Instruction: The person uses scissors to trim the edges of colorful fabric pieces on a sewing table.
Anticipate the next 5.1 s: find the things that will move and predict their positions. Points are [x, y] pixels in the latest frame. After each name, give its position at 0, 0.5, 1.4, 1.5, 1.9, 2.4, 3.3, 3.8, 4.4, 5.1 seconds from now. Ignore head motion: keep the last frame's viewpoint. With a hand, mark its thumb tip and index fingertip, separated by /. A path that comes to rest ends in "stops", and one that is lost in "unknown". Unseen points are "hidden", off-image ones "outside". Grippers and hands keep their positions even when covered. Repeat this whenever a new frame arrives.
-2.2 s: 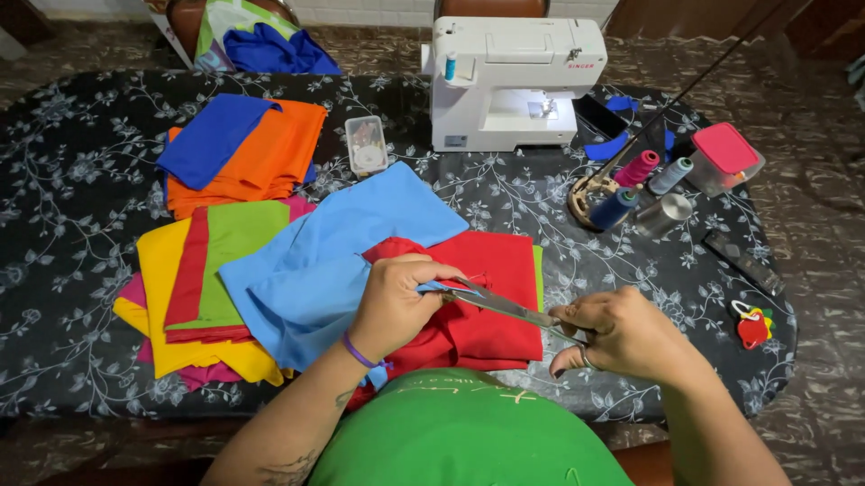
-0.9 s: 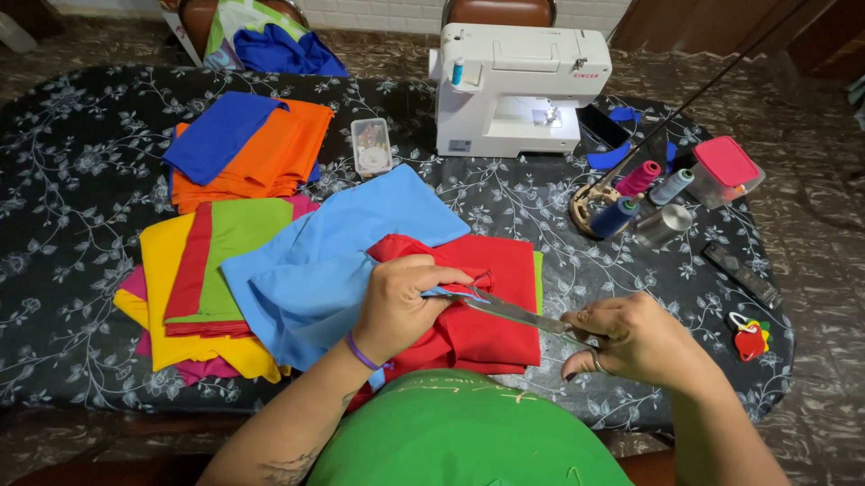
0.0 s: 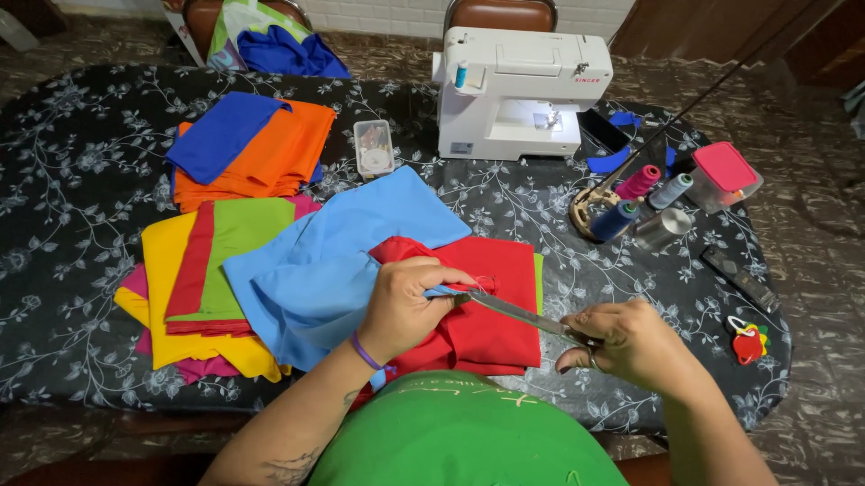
metal scissors: [538, 321] [584, 315] [541, 326] [541, 326] [541, 327] [577, 298] [434, 254] [590, 189] [549, 217] [532, 312]
large light blue and red sewn fabric piece: [354, 273] [352, 274] [353, 274] [353, 274] [354, 274] [354, 274] [319, 219] [274, 251] [315, 311] [303, 296]
left hand: [472, 289]/[472, 281] [472, 286]/[470, 279] [468, 293]/[469, 279] [468, 293]/[469, 279] [469, 293]/[471, 279] [474, 276]/[470, 266] [244, 51]/[213, 28] unknown
right hand: [555, 367]/[561, 329] [560, 351]/[571, 328] [555, 382]/[565, 336] [557, 382]/[565, 337] [558, 380]/[566, 345] [547, 361]/[560, 327] [426, 275]/[427, 251] [511, 234]/[542, 228] [489, 290]/[516, 269] [507, 348]/[529, 318]

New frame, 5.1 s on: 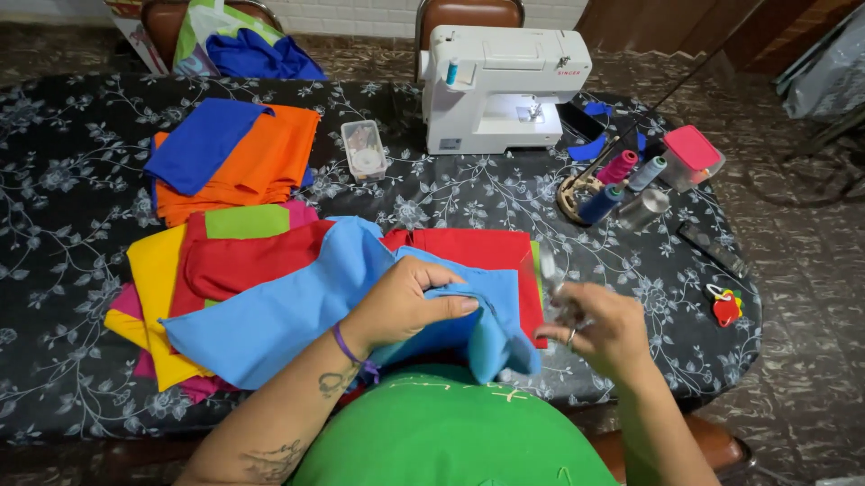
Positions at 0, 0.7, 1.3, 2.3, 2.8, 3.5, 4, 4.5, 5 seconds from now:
metal scissors: [557, 294] [514, 310] [518, 311] [560, 243] [717, 214] [628, 191] [546, 225] [550, 234] [616, 197]
large light blue and red sewn fabric piece: [345, 297] [341, 295] [340, 294] [394, 253] [333, 188] [384, 261] [352, 270] [383, 269] [376, 259]
left hand: [478, 307]/[479, 300] [486, 313]/[490, 298] [486, 318]/[492, 307] [392, 129]/[401, 122] outside [299, 181]/[298, 147] [452, 235]/[455, 240] [321, 180]/[329, 178] [197, 134]/[202, 137]
right hand: [537, 330]/[555, 300] [525, 332]/[537, 300] [531, 329]/[542, 303] [540, 258]/[550, 247] [676, 249]/[682, 234] [567, 232]/[589, 222] [510, 287]/[529, 264] [531, 277]/[544, 257] [565, 261]/[591, 251]

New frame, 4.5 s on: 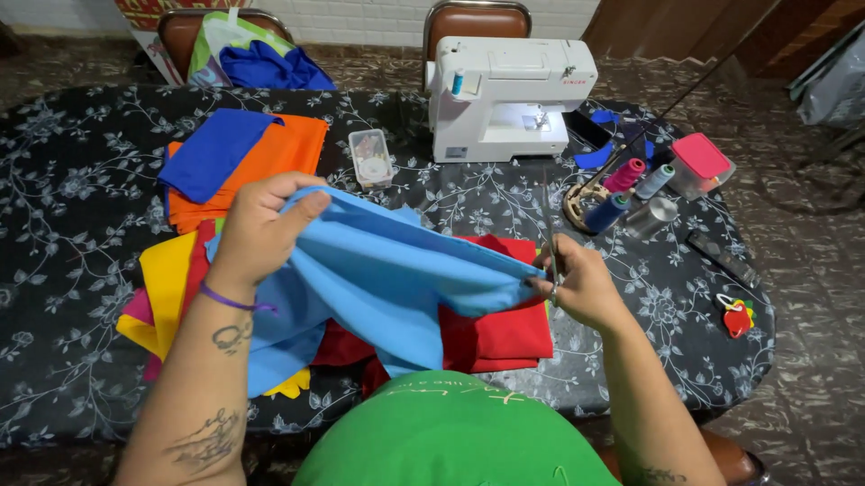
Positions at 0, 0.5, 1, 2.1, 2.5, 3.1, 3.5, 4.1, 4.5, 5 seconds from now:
metal scissors: [551, 243] [617, 207] [660, 211] [734, 136] [654, 165] [593, 311] [576, 304] [528, 294] [732, 302] [506, 305]
large light blue and red sewn fabric piece: [385, 277] [378, 267] [378, 272] [426, 215] [413, 236] [381, 248] [382, 252] [410, 273] [514, 261] [482, 244]
left hand: [324, 189]/[331, 188] [205, 146]/[209, 148] [201, 165]/[190, 159] [263, 121]/[278, 108] [296, 154]/[304, 138] [320, 308]/[311, 290] [327, 320]/[324, 321] [468, 376]/[467, 372] [363, 334]/[357, 323] [355, 305]/[335, 315]
right hand: [533, 285]/[546, 266] [566, 270]/[592, 260] [606, 253]/[625, 244] [683, 140]/[702, 152] [621, 198]/[630, 194] [583, 342]/[596, 338] [561, 335]/[572, 329] [504, 331]/[516, 322] [706, 276]/[717, 272] [492, 344]/[507, 336]

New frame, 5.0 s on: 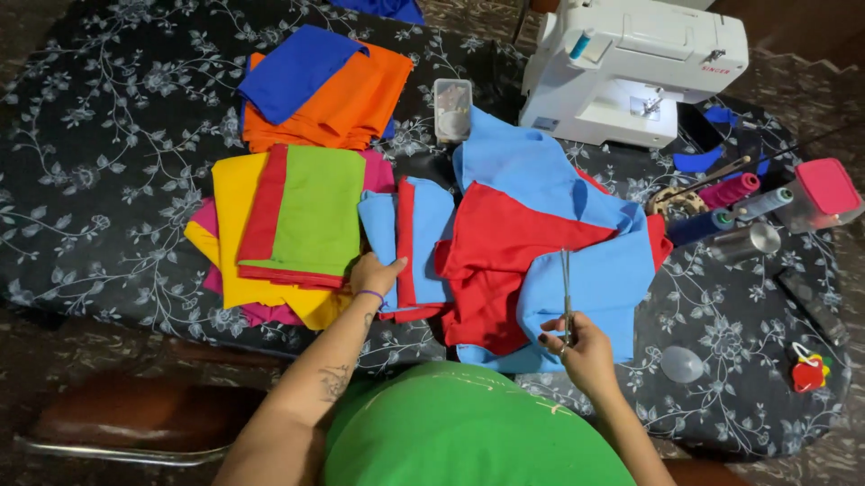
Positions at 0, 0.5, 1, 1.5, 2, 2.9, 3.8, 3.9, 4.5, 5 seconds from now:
metal scissors: [566, 300] [611, 292] [572, 299] [581, 305] [586, 300] [583, 285] [579, 283] [580, 283] [577, 320] [575, 324]
folded bundle of light blue and red fabric: [406, 247] [440, 194] [478, 290] [481, 290] [475, 296] [479, 295] [484, 296] stops
left hand: [406, 260]/[384, 265] [453, 253]/[440, 248] [430, 313]/[442, 309] [481, 343]/[482, 324] [420, 271]/[416, 253] [504, 269]/[511, 256] [517, 279]/[503, 283] [516, 287]/[505, 288] [508, 293]/[509, 283] [518, 292]/[514, 290]
right hand: [542, 336]/[560, 331] [575, 318]/[581, 317] [536, 314]/[548, 317] [540, 327]/[555, 322] [554, 328]/[569, 321] [543, 308]/[558, 298] [557, 313]/[568, 301] [563, 317]/[576, 299] [594, 368]/[601, 341] [591, 368]/[597, 342]

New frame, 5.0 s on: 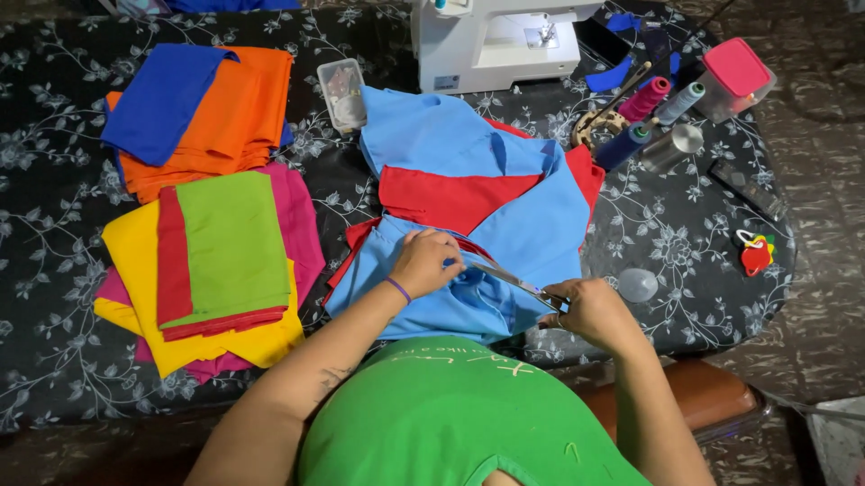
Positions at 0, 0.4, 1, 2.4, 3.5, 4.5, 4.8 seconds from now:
metal scissors: [520, 283] [507, 277] [499, 270] [499, 265] [519, 266] [513, 254] [509, 248]
left hand: [459, 267]/[456, 265] [459, 248]/[457, 246] [451, 243]/[450, 241] [386, 249]/[374, 218] [368, 303]/[351, 259] [382, 260]/[386, 238] [454, 290]/[472, 259]
right hand: [545, 323]/[546, 295] [532, 312]/[533, 290] [521, 306]/[521, 278] [494, 300]/[512, 295] [512, 304]/[517, 300] [491, 281]/[502, 278] [486, 274]/[495, 268]

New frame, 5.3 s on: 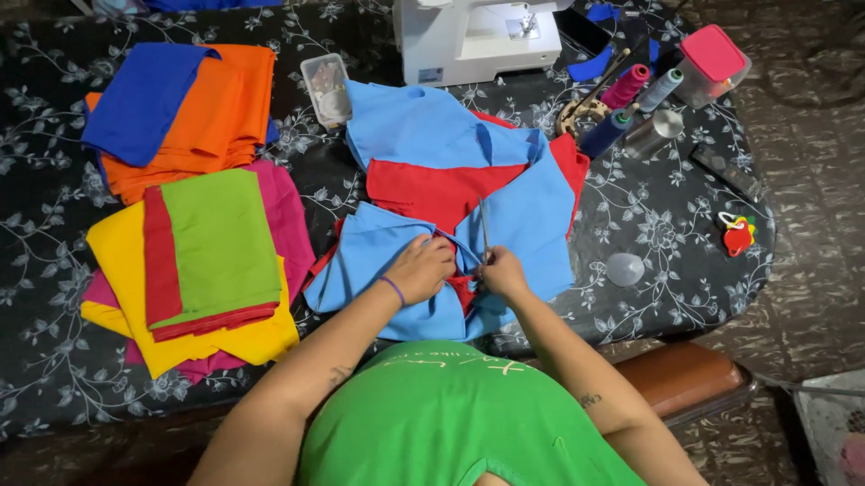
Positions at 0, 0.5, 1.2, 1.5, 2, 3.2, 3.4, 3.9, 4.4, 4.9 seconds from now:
metal scissors: [484, 240] [557, 152] [549, 245] [535, 238] [498, 226] [532, 246] [521, 229] [445, 248] [452, 259] [480, 243]
folded bundle of light blue and red fabric: [408, 273] [418, 254] [415, 274] [416, 274] [409, 276] [425, 282] [420, 281] [416, 276] [417, 274] [407, 270]
left hand: [445, 280]/[449, 273] [417, 265]/[412, 247] [388, 250]/[394, 250] [421, 276]/[422, 277] [438, 301]/[439, 301] [435, 277]/[430, 280] [472, 313]/[474, 295] [404, 259]/[386, 254] [397, 227]/[393, 222] [386, 228]/[386, 221]
right hand: [473, 269]/[483, 264] [496, 198]/[521, 193] [516, 277]/[533, 274] [515, 276]/[533, 263] [470, 271]/[492, 262] [521, 287]/[535, 277] [508, 267]/[521, 245] [440, 296]/[452, 268] [455, 296]/[467, 279] [476, 276]/[489, 264]

